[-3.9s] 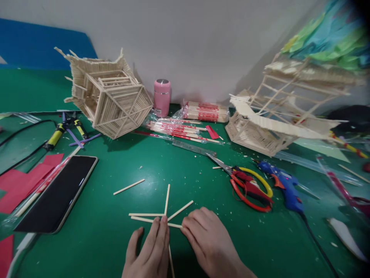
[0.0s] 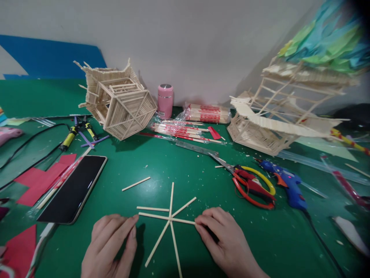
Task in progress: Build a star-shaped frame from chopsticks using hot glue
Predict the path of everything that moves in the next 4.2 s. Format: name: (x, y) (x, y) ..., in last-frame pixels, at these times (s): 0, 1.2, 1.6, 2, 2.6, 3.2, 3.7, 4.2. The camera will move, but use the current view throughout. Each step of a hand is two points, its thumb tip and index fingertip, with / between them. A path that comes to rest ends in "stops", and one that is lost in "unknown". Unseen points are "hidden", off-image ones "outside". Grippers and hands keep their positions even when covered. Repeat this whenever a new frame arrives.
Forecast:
left hand: (131, 229)/(138, 218) (169, 235)/(176, 220) (159, 226)/(167, 215) (156, 230)/(162, 224) (164, 234)/(173, 224) (161, 232)/(169, 225) (127, 212)/(131, 203) (154, 224)/(161, 215)
right hand: (200, 223)/(194, 225) (210, 230)/(199, 214) (205, 224)/(200, 228) (205, 223)/(200, 228) (206, 225)/(202, 229) (205, 223)/(200, 227) (211, 221)/(206, 212) (221, 215)/(214, 210)

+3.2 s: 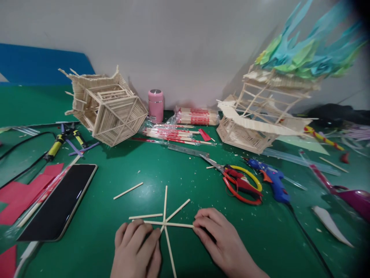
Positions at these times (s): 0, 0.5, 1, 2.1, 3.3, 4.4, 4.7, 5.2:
star-shaped chopstick frame: (165, 224) (164, 223) (164, 223) (165, 223) (164, 222) (169, 210) (167, 210) (168, 203)
left hand: (154, 240)/(163, 231) (118, 221)/(122, 212) (148, 231)/(154, 222) (149, 223)/(156, 219) (157, 225)/(165, 223) (140, 207)/(140, 214) (137, 206)/(139, 206) (152, 208)/(138, 189)
right hand: (198, 225)/(194, 230) (204, 223)/(198, 214) (213, 216)/(206, 211) (177, 220)/(172, 225) (207, 209)/(202, 201) (194, 211)/(185, 210) (193, 211)/(185, 210) (194, 214)/(185, 208)

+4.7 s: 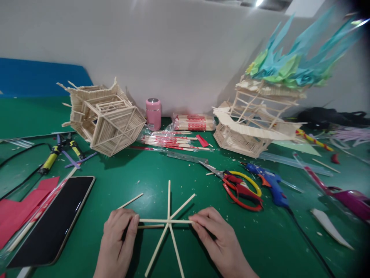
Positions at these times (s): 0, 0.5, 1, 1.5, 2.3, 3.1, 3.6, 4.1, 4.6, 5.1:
star-shaped chopstick frame: (169, 222) (170, 215) (174, 213) stops
short chopstick piece: (147, 227) (147, 227) (147, 227) (151, 225) (157, 218) (161, 207) (160, 206) (164, 209) stops
left hand: (138, 220)/(140, 220) (154, 221)/(138, 202) (142, 230)/(144, 219) (141, 224)/(147, 227) (145, 219)/(150, 223) (153, 202)/(152, 212) (150, 198)/(157, 205) (159, 210)/(162, 216) (161, 210)/(163, 217) (161, 214)/(164, 216)
right hand: (196, 222)/(187, 221) (197, 225)/(187, 219) (198, 215)/(191, 216) (199, 217)/(192, 207) (199, 216)/(190, 214) stops

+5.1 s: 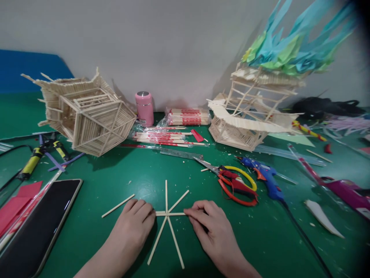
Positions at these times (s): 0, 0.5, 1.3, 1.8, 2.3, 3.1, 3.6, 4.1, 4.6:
short chopstick piece: (157, 212) (150, 213) (145, 207) (180, 215) (186, 215) stops
left hand: (153, 216)/(157, 217) (127, 206)/(134, 209) (130, 210)/(134, 215) (176, 215)/(174, 225) (172, 215)/(174, 220) (172, 217)/(175, 221) (176, 215)/(175, 220) (175, 216)/(176, 219) (145, 204)/(149, 201)
right hand: (194, 215)/(183, 212) (193, 215)/(183, 212) (195, 215)/(186, 205) (203, 220)/(194, 218) (202, 220)/(199, 225) (197, 217)/(194, 222) (206, 221)/(203, 209) (206, 221)/(201, 210) (198, 218)/(194, 211)

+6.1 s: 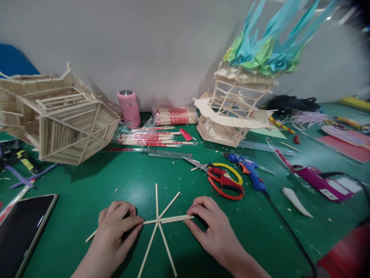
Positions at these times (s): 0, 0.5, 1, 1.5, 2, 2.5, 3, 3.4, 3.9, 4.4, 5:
left hand: (139, 222)/(144, 224) (140, 223)/(145, 224) (140, 223)/(145, 226) (140, 223)/(145, 226) (141, 226)/(146, 225) (141, 222)/(147, 225) (143, 225)/(146, 222) (141, 224)/(147, 218) (123, 212)/(127, 204) (119, 211)/(121, 203) (152, 230)/(166, 224)
right hand: (190, 218)/(188, 219) (195, 221)/(193, 215) (194, 219)/(194, 221) (193, 218)/(194, 219) (195, 214)/(192, 217) (194, 213)/(190, 217) (200, 213)/(194, 213) (201, 220)/(194, 216) (196, 218)/(190, 217) (196, 218)/(191, 220) (196, 218)/(193, 223)

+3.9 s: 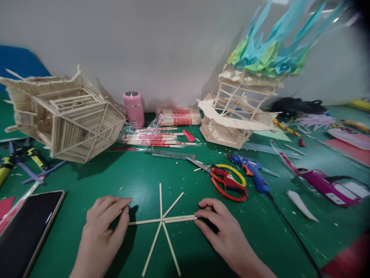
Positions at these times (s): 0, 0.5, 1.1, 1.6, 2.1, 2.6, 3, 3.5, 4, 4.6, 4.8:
short chopstick piece: (180, 219) (180, 220) (181, 220) (181, 219) (182, 220) (182, 224) (166, 210) (137, 216) (142, 218) stops
left hand: (129, 209)/(132, 202) (125, 209)/(127, 201) (156, 228)/(170, 223) (156, 229)/(169, 222) (156, 228)/(169, 222) (156, 230)/(170, 220) (130, 216)/(139, 205) (120, 219)/(127, 219) (125, 217)/(133, 219) (119, 216)/(133, 212) (117, 226)/(124, 216)
right hand: (199, 218)/(194, 217) (200, 218)/(194, 220) (199, 218)/(196, 223) (199, 217)/(195, 220) (200, 222)/(195, 217) (204, 221)/(200, 229) (191, 209)/(186, 214) (163, 203)/(155, 203) (173, 205)/(165, 206) (170, 213)/(160, 211) (167, 219)/(156, 215)

